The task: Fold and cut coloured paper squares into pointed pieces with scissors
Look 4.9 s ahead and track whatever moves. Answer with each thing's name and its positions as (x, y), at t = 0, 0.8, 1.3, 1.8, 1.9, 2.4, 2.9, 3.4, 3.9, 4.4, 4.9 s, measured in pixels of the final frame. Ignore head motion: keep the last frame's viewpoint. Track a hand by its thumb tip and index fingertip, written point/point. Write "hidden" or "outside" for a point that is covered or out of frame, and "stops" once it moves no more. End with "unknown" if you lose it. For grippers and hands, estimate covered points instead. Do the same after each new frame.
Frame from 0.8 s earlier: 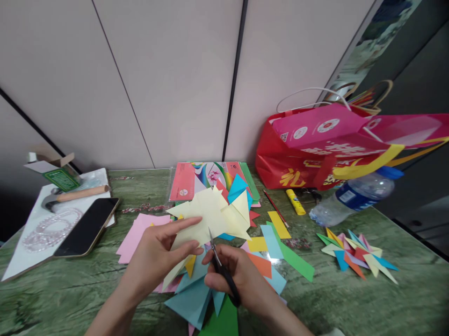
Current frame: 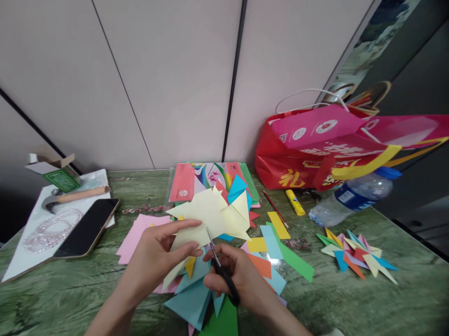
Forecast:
black-handled scissors: (219, 267) (223, 269) (223, 269) (222, 269) (222, 271) (225, 269) (225, 269) (224, 269) (224, 277) stops
pale yellow folded paper: (196, 231) (202, 233) (202, 235) (204, 235) (205, 236) (208, 238) (209, 239) (208, 238) (203, 253) (205, 255) (205, 257)
left hand: (199, 243)/(201, 223) (205, 250)/(208, 229) (205, 253)/(207, 233) (206, 254)/(209, 236) (206, 257)/(211, 237) (208, 260)/(215, 240) (209, 262)/(215, 242) (206, 247)/(209, 236) (203, 244)/(207, 240) (206, 246)/(210, 242) (206, 247)/(210, 242)
right hand: (200, 289)/(207, 264) (204, 293)/(207, 264) (200, 288)/(210, 269) (200, 294)/(207, 265) (201, 299)/(206, 266) (205, 286)/(205, 264) (204, 290)/(207, 264) (201, 283)/(207, 265) (200, 293)/(199, 268) (204, 295)/(198, 262) (196, 299)/(197, 264)

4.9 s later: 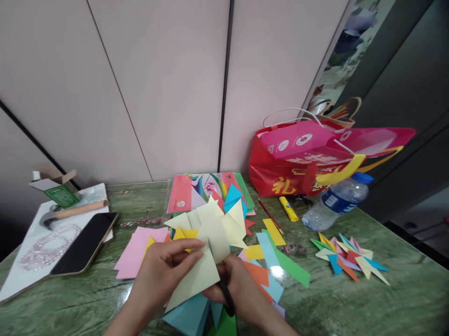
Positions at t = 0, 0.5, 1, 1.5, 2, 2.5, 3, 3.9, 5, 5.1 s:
pale yellow folded paper: (202, 263) (203, 266) (197, 261) (186, 254) (190, 262) (202, 274) (203, 274) (210, 279) stops
left hand: (203, 254)/(207, 249) (204, 254)/(207, 249) (200, 250)/(202, 242) (188, 240)/(187, 227) (193, 249)/(192, 232) (204, 257)/(208, 241) (203, 255)/(208, 237) (208, 258)/(214, 242) stops
right hand: (194, 304)/(196, 272) (195, 296)/(209, 285) (198, 302)/(198, 274) (209, 312)/(212, 282) (206, 314)/(194, 256) (202, 314)/(199, 272) (200, 315)/(202, 277) (198, 298)/(205, 275) (199, 285)/(200, 269) (199, 285)/(199, 269)

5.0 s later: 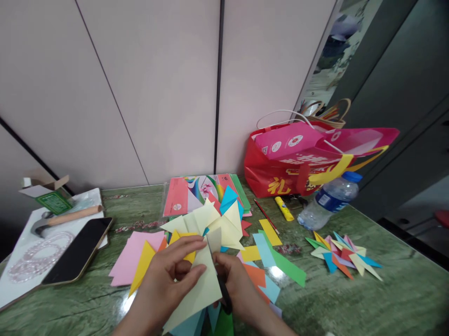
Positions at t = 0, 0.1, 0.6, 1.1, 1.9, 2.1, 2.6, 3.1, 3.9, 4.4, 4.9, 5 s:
black-handled scissors: (222, 287) (222, 287) (233, 250) (226, 242) (226, 261) (223, 263) (235, 256) (226, 263) (211, 286) stops
pale yellow folded paper: (203, 283) (202, 283) (194, 283) (172, 282) (172, 293) (172, 293) (172, 293) (172, 293) hidden hidden hidden hidden
pale yellow paper triangle: (229, 226) (229, 226) (229, 226) (219, 233) (200, 244) (196, 236) (191, 230) (192, 222) (198, 224) stops
left hand: (203, 264)/(209, 246) (203, 264)/(209, 245) (199, 263)/(205, 245) (181, 254)/(189, 243) (209, 248)/(212, 252) (200, 238)/(202, 247) (187, 232)/(137, 209) (189, 237)/(182, 218) (193, 241)/(185, 219) stops
right hand: (194, 289)/(196, 273) (194, 289)/(195, 273) (215, 245)/(220, 245) (229, 247)/(223, 237) (213, 257)/(216, 253) (212, 257)/(214, 254) (215, 251)/(224, 251) (204, 264)/(213, 257) (189, 321)/(193, 280) (189, 316)/(194, 280) (190, 319)/(194, 282) (189, 322)/(194, 282)

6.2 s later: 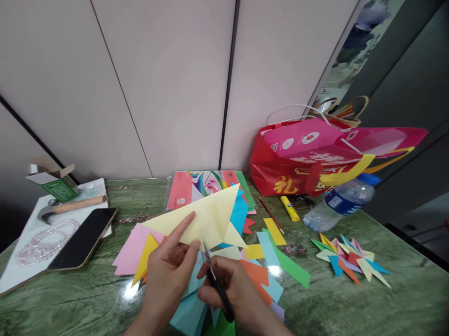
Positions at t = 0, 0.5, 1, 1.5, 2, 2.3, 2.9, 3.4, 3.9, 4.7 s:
pale yellow paper triangle: (204, 218) (204, 218) (206, 222) (206, 223) (208, 222) (208, 221) (201, 224) (212, 228) stops
left hand: (200, 239)/(189, 214) (198, 238)/(191, 215) (203, 239)/(196, 216) (201, 241)/(196, 216) (201, 242)/(196, 216) (201, 241)/(196, 216) (197, 238)/(192, 216) (204, 242)/(202, 220) stops
right hand: (191, 301)/(200, 282) (190, 300)/(202, 283) (192, 305)/(200, 277) (193, 306)/(201, 277) (192, 296)/(202, 281) (194, 290)/(202, 281) (193, 293)/(200, 276) (194, 297)/(202, 274) (192, 296)/(203, 273) (193, 286)/(206, 274)

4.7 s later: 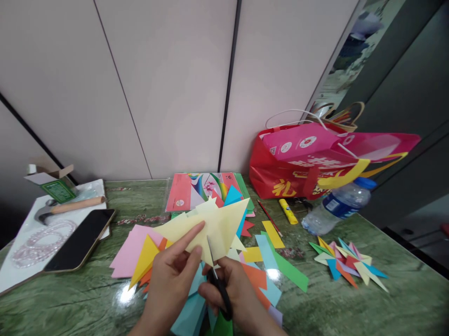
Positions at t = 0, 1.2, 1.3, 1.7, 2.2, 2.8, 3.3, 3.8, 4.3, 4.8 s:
pale yellow paper triangle: (210, 230) (215, 236) (215, 236) (214, 233) (214, 236) (215, 235) (215, 235) (210, 237) (207, 239) (191, 239)
left hand: (204, 245)/(201, 223) (211, 253)/(212, 229) (212, 253)/(213, 229) (213, 251)/(213, 228) (212, 254)/(214, 230) (212, 254)/(212, 230) (213, 254)/(214, 230) (200, 236)/(162, 205) (201, 237)/(201, 226) (193, 235)/(194, 248)
right hand: (191, 288)/(204, 276) (196, 291)/(209, 277) (194, 291)/(210, 278) (194, 287)/(206, 277) (194, 290)/(206, 277) (195, 291)/(208, 278) (194, 287)/(206, 280) (197, 282)/(204, 284) (194, 289)/(199, 270) (201, 312)/(191, 262)

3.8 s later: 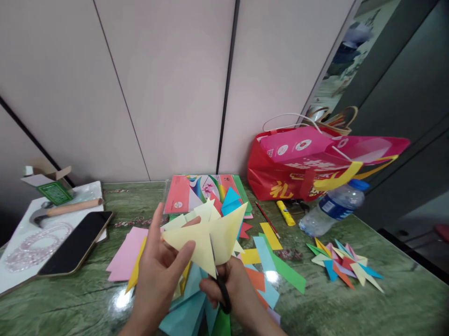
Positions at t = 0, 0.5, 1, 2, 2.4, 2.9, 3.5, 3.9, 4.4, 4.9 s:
black-handled scissors: (221, 285) (217, 285) (210, 282) (216, 282) (219, 285) (225, 285) stops
pale yellow paper triangle: (208, 239) (206, 242) (190, 242) (200, 246) (204, 248) stops
left hand: (198, 238)/(161, 208) (200, 239)/(199, 228) (192, 238)/(192, 251) (197, 239)/(191, 239) (204, 242)/(198, 249) (202, 244)/(188, 287) (200, 245)/(185, 288) stops
right hand: (195, 285)/(203, 287) (192, 292)/(198, 273) (199, 315)/(189, 265) (197, 303)/(192, 263) (195, 314)/(196, 271) (199, 298)/(201, 269) (199, 302)/(200, 270) (201, 303)/(199, 271) (200, 308)/(198, 272) (199, 307)/(200, 274)

